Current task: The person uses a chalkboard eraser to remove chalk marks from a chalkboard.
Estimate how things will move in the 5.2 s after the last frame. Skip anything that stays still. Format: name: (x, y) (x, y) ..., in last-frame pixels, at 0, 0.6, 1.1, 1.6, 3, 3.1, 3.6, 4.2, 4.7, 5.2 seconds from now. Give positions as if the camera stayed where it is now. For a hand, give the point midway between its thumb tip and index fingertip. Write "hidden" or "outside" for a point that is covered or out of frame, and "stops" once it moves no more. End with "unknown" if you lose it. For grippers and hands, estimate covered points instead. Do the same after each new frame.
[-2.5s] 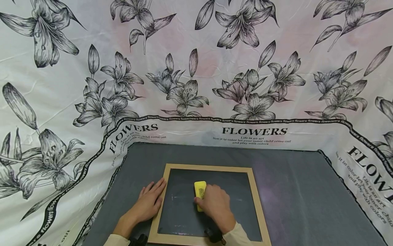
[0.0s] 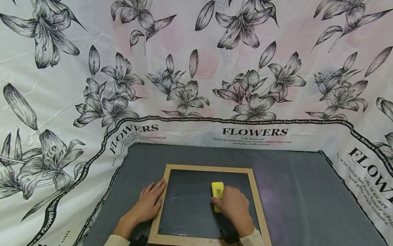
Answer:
yellow chalkboard eraser: (219, 197) (223, 197) (227, 197) (231, 197) (243, 197) (244, 197) (245, 197) (246, 198) (245, 198) (242, 198)
right hand: (220, 196) (225, 197) (229, 196) (233, 196) (246, 196) (246, 196) (247, 196) (248, 198) (247, 198) (244, 198)

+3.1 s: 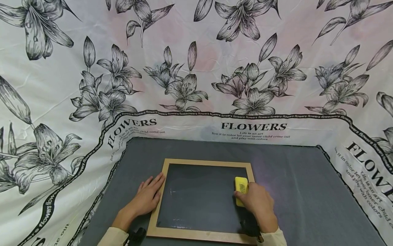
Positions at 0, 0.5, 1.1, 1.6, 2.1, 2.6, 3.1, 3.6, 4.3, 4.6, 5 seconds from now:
yellow chalkboard eraser: (242, 191) (243, 192) (244, 192) (243, 192) (240, 192) (236, 192) (233, 193) (230, 193) (226, 192) (224, 192) (219, 192)
right hand: (244, 190) (245, 191) (246, 192) (245, 192) (241, 192) (238, 193) (235, 192) (232, 192) (228, 193) (225, 194) (220, 193)

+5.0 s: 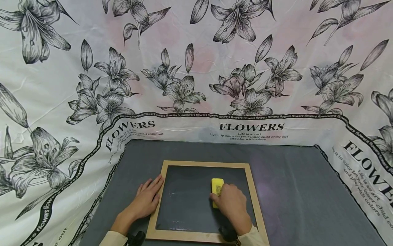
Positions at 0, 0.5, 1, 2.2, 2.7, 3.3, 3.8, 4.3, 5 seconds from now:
yellow chalkboard eraser: (218, 193) (213, 193) (208, 192) (193, 191) (183, 190) (177, 191) (175, 201) (177, 215) hidden
right hand: (219, 194) (215, 193) (209, 192) (195, 190) (185, 190) (180, 190) (175, 199) (176, 213) unknown

